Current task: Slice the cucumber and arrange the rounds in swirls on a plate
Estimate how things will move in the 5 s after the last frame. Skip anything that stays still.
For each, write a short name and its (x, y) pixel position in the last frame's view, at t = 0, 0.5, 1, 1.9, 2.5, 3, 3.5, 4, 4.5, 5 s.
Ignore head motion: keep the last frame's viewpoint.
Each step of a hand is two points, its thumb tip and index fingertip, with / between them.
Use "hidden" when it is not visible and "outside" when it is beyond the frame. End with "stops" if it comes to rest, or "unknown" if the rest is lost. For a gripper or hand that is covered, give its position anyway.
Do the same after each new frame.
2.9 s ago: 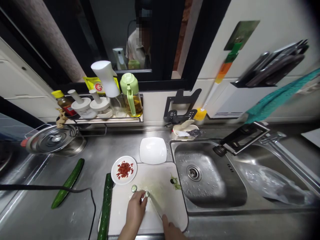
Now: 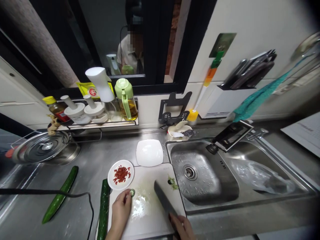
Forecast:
kitchen knife: hidden (175, 189) (173, 182) (173, 179) stops
white square plate: (150, 153) (150, 153) (150, 153) (150, 153) (156, 187) (156, 197) stops
thin cucumber slice: hidden hidden hidden hidden hidden hidden hidden (132, 191) (143, 195) (152, 197)
left hand: (130, 194)/(131, 191) (130, 195)/(131, 191) (134, 187)/(133, 181) (138, 155)/(137, 155) (138, 190)/(138, 186) (138, 200)/(137, 194) (130, 196)/(131, 195) (130, 194)/(132, 194) (139, 197)/(140, 199) (149, 193)/(148, 196)

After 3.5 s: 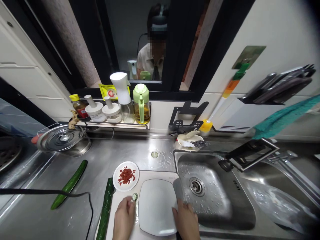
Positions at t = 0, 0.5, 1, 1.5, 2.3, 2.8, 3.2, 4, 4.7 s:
thin cucumber slice: hidden (135, 196) (145, 203) (154, 206) (157, 203) (157, 190) (157, 188) (157, 185) (157, 185)
left hand: (133, 201)/(133, 200) (132, 198)/(134, 199) (142, 204)/(143, 206) (152, 201)/(150, 205) (156, 197)/(153, 202) (155, 183)/(157, 185) (155, 181)/(156, 182) (155, 187)/(158, 185) (139, 193)/(140, 187)
right hand: (176, 208)/(176, 204) (176, 208)/(176, 205) (166, 208)/(161, 201) (160, 207)/(159, 210) (162, 203)/(161, 207) (162, 188)/(159, 192) (162, 187)/(159, 189) (163, 199)/(157, 189) (163, 206)/(159, 204)

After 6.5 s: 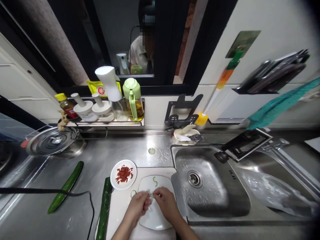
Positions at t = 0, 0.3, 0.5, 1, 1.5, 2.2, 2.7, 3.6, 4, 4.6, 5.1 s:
thin cucumber slice: (151, 195) (154, 195) (155, 192) (155, 186) (156, 183) stops
thin cucumber slice: hidden hidden hidden hidden hidden hidden hidden hidden (134, 193) (153, 200) (163, 205)
left hand: (150, 190)/(149, 197) (154, 191)/(152, 193) (155, 193)/(153, 189) (154, 185)/(154, 185) (152, 184)/(153, 188) (151, 183)/(153, 186) (151, 183)/(153, 187) (131, 195)/(132, 190) (132, 195)/(133, 193) (154, 200)/(152, 200) (164, 197)/(162, 205)
right hand: (156, 194)/(154, 197) (157, 195)/(155, 197) (159, 192)/(157, 195) (160, 186)/(158, 189) (159, 177)/(157, 180) (159, 177)/(157, 180) (159, 178)/(158, 182) (159, 209)/(157, 213) (159, 210)/(157, 214) (157, 199)/(154, 201) (166, 204)/(165, 208)

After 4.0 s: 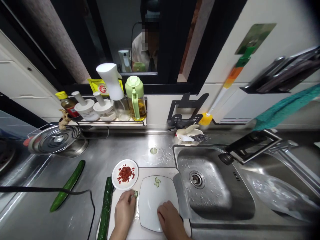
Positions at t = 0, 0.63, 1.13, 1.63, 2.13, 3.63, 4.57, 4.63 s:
thin cucumber slice: (135, 194) (155, 201) (165, 207) (171, 206) (173, 201) (173, 198) stops
left hand: (133, 196)/(135, 194) (156, 201)/(154, 202) (167, 199)/(164, 207) (171, 201)/(169, 203) (170, 197)/(172, 201) (170, 203)/(175, 203) (133, 196)/(132, 191) (133, 196)/(133, 192)
right hand: (161, 212)/(159, 216) (159, 201)/(156, 203) (168, 206)/(167, 210) (175, 207)/(173, 210) (178, 202)/(176, 207) (181, 212)/(175, 198) (164, 223)/(159, 221) (163, 223)/(158, 221)

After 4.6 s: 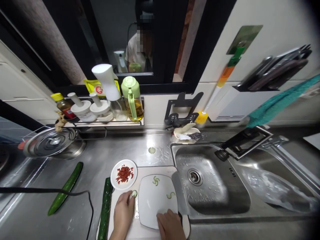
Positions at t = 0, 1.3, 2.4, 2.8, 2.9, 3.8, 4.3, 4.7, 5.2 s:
thin cucumber slice: (134, 193) (160, 208) (172, 197) stops
left hand: (132, 195)/(133, 191) (160, 197)/(158, 212) (168, 191)/(169, 195) (168, 191)/(169, 195) (168, 191)/(169, 195) (167, 190)/(168, 194) (155, 196)/(157, 196) (132, 196)/(132, 193) (132, 196)/(134, 195)
right hand: (163, 220)/(158, 219) (165, 208)/(163, 211) (177, 200)/(175, 204) (177, 199)/(175, 203) (177, 199)/(175, 203) (177, 199)/(176, 202) (176, 207)/(176, 210) (163, 216)/(161, 218) (161, 217)/(160, 219)

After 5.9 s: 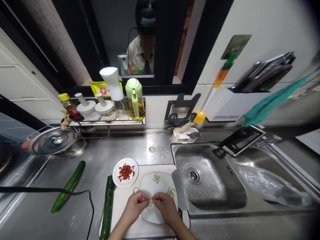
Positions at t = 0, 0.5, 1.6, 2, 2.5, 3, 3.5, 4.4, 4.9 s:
thin cucumber slice: (151, 201) (154, 203) (159, 213) (159, 216) (160, 216) (160, 217) (159, 214) stops
thin cucumber slice: hidden hidden hidden hidden hidden hidden hidden (136, 191) (147, 196)
left hand: (150, 200)/(149, 200) (154, 201)/(151, 202) (155, 208)/(158, 210) (155, 207)/(158, 210) (155, 208)/(157, 211) (155, 208)/(158, 212) (138, 194)/(138, 191) (135, 193)/(135, 191) (147, 195)/(144, 197)
right hand: (155, 199)/(152, 200) (158, 202)/(156, 204) (165, 210)/(162, 215) (164, 212)/(162, 215) (164, 222)/(160, 223) (164, 224)/(162, 226) (165, 215)/(162, 219) (165, 216)/(162, 220) (161, 203)/(159, 206)

